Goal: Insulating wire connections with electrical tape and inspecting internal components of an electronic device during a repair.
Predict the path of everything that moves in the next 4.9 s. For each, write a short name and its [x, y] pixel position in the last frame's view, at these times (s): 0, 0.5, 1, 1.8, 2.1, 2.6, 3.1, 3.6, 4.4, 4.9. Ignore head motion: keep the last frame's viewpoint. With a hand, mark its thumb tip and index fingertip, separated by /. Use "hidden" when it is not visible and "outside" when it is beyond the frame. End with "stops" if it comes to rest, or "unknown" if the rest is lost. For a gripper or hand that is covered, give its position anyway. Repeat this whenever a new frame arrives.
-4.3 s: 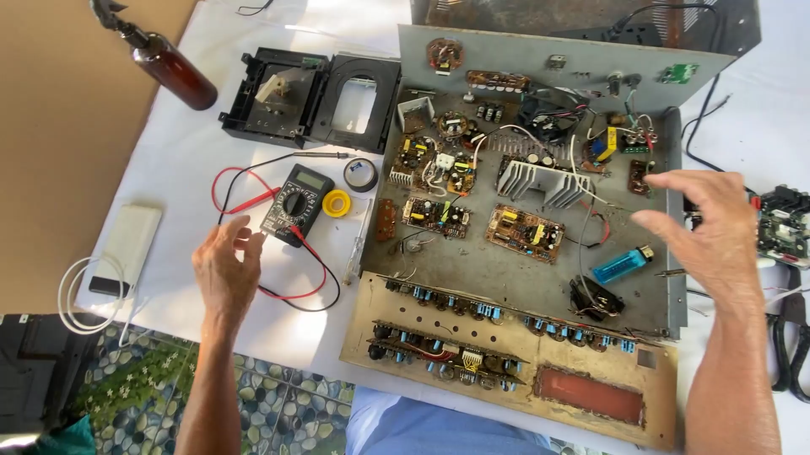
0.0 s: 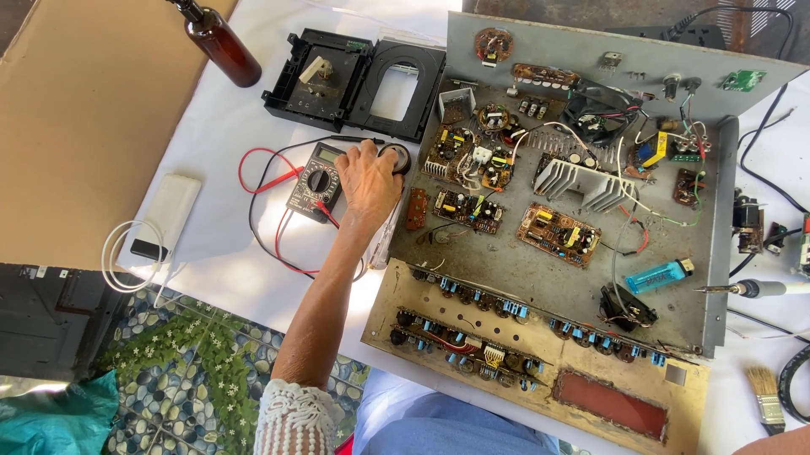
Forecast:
black electrical tape roll: [396, 158] [432, 174] [574, 289] [571, 294] [568, 295] [562, 294] [564, 297] [567, 298] [569, 301] [580, 312]
left hand: [397, 182]/[392, 170] [427, 198]/[424, 194] [552, 314]/[539, 321] [567, 326]/[557, 310] [566, 328]/[553, 311] [573, 327]/[548, 312] [570, 327]/[550, 316] [578, 328]/[553, 318] [575, 327]/[556, 318] [594, 346]/[568, 330]

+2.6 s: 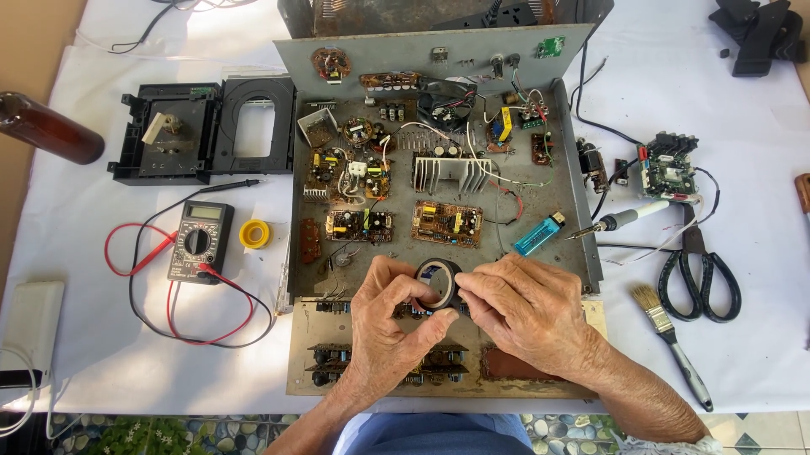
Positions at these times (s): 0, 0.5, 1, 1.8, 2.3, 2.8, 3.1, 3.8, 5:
black electrical tape roll: [438, 283] [442, 284] [442, 285] [446, 287] [457, 295] [447, 282] [452, 291] [442, 281] [443, 283]
left hand: [453, 311]/[433, 303] [454, 311]/[439, 305] [459, 310]/[440, 307] [462, 308]/[442, 307] [475, 323]/[453, 315] [465, 313]/[446, 303] [467, 323]/[447, 310] [456, 315]/[434, 304] [457, 311]/[437, 300]
right hand: [461, 285]/[462, 278] [472, 270]/[466, 274] [481, 271]/[473, 284] [489, 275]/[479, 286] [499, 286]/[496, 296] [467, 281]/[477, 279] [500, 285]/[493, 294] [476, 268]/[482, 276] [488, 273]/[481, 280]

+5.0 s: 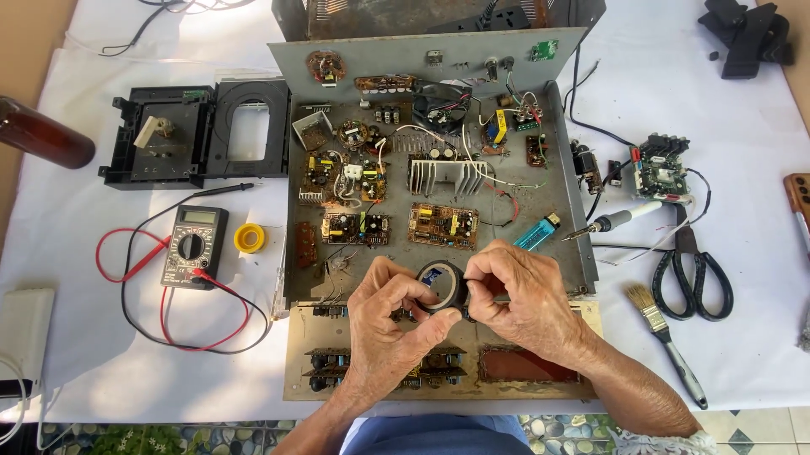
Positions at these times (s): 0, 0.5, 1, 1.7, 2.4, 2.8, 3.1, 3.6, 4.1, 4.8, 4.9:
black electrical tape roll: [440, 286] [437, 280] [441, 289] [441, 290] [444, 303] [445, 308] [445, 309] [458, 311] [472, 304] [473, 310] [477, 309]
left hand: [455, 313]/[435, 303] [446, 307]/[431, 303] [449, 316]/[433, 310] [453, 316]/[436, 308] [452, 328]/[433, 324] [452, 334]/[434, 328] [453, 336]/[434, 329] [463, 343]/[449, 331] [469, 335]/[462, 321] [501, 318]/[498, 290] [500, 314]/[498, 298]
right hand: [485, 275]/[478, 282] [462, 280]/[466, 277] [472, 271]/[472, 287] [464, 276]/[471, 278] [476, 276]/[480, 291] [480, 274]/[484, 286] [481, 271]/[490, 287] [494, 276]/[504, 285] [501, 293]/[513, 298] [495, 297]/[507, 304] [496, 297]/[508, 305]

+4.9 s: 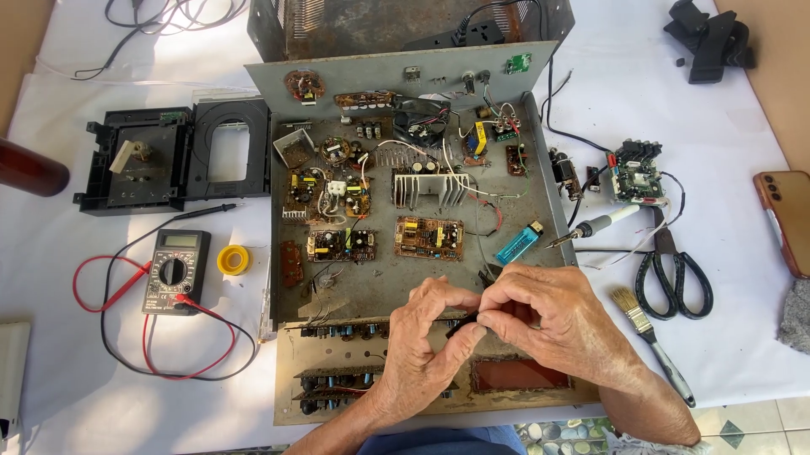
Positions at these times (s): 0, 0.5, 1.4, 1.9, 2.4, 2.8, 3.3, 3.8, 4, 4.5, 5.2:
black electrical tape roll: [461, 324] [454, 330] [438, 318] [445, 325] [442, 333] [444, 329] [443, 325] [427, 320] [401, 293] [327, 273] [326, 261]
left hand: [483, 328]/[482, 311] [478, 330]/[470, 323] [430, 310]/[427, 309] [427, 317]/[425, 320] [423, 304]/[422, 317] [431, 322]/[428, 301] [427, 311]/[423, 317] [423, 293]/[420, 306] [394, 277]/[405, 267] [311, 262]/[315, 241] [307, 240]/[299, 248]
right hand: [479, 310]/[491, 317] [473, 314]/[492, 321] [441, 335]/[441, 302] [455, 341]/[441, 307] [462, 347]/[439, 314] [460, 343]/[443, 308] [459, 340]/[439, 308] [457, 332]/[444, 274] [535, 290]/[530, 238] [636, 252]/[648, 242] [661, 305]/[666, 301]

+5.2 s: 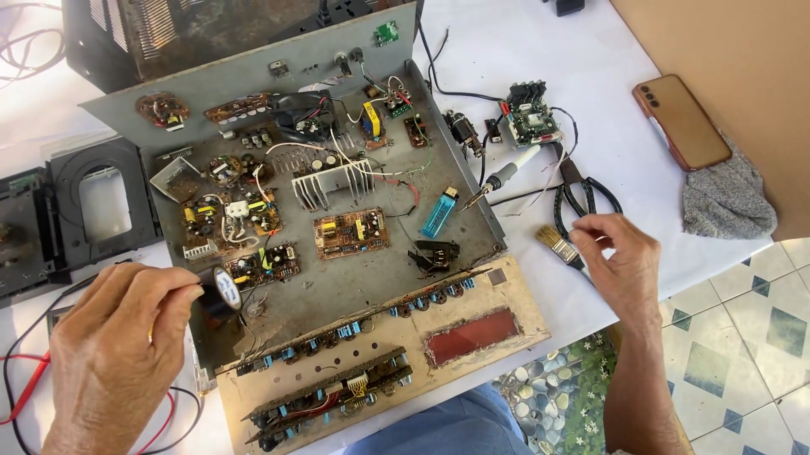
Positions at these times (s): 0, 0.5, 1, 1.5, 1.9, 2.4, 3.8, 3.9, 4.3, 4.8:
black electrical tape roll: [221, 292] [219, 285] [189, 278] [167, 283] [153, 297] [112, 302] [115, 301] [119, 304] [113, 315] [117, 317]
black-handled scissors: [577, 187] [578, 189] [614, 188] [706, 177] [581, 149] [246, 232] [167, 261] [168, 263] [163, 269] [165, 274]
left hand: [191, 276]/[184, 288] [183, 277]/[181, 283] [147, 270]/[150, 279] [122, 282]/[129, 291] [106, 286]/[115, 298] [87, 283]/[89, 284] [99, 282]/[98, 284] [101, 284]/[98, 287] [103, 285]/[101, 286] [106, 287]/[108, 283]
right hand: [575, 231]/[578, 226] [587, 230]/[603, 216] [636, 223]/[657, 217] [664, 228]/[662, 206] [557, 185]/[561, 157] [307, 250]/[289, 189] [233, 276]/[227, 229] [234, 278]/[228, 231] [229, 285]/[224, 234] [230, 283]/[235, 241]

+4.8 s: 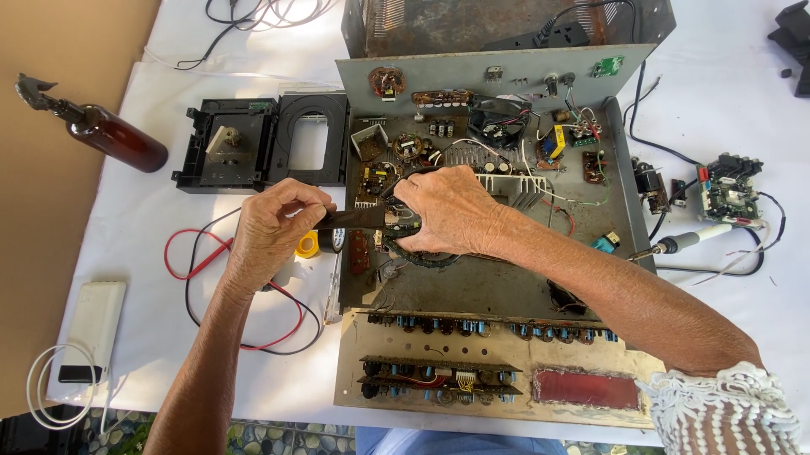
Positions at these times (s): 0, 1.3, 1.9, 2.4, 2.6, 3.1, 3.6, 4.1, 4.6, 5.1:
black electrical tape roll: [332, 238] [316, 215] [322, 213] stops
black-handled scissors: [386, 219] [412, 215] [734, 261] outside outside outside outside stops
short piece of black tape: hidden hidden hidden [382, 207] [463, 240] [528, 247] [548, 232] [543, 232] [547, 223] [539, 220]
left hand: [323, 211]/[327, 208] [304, 196]/[304, 191] [333, 199]/[336, 201] [374, 207]/[377, 206] [447, 243]/[456, 240] [512, 245]/[516, 247] [540, 228]/[538, 240] [529, 224]/[528, 243] [517, 223]/[525, 219] [536, 222]/[532, 226]
right hand: [402, 245]/[420, 212] [430, 241]/[437, 200] [703, 309]/[742, 260] outside outside [789, 336]/outside [625, 269]/[628, 234] [551, 234]/[549, 221] [558, 216]/[553, 214] [555, 219]/[547, 220]

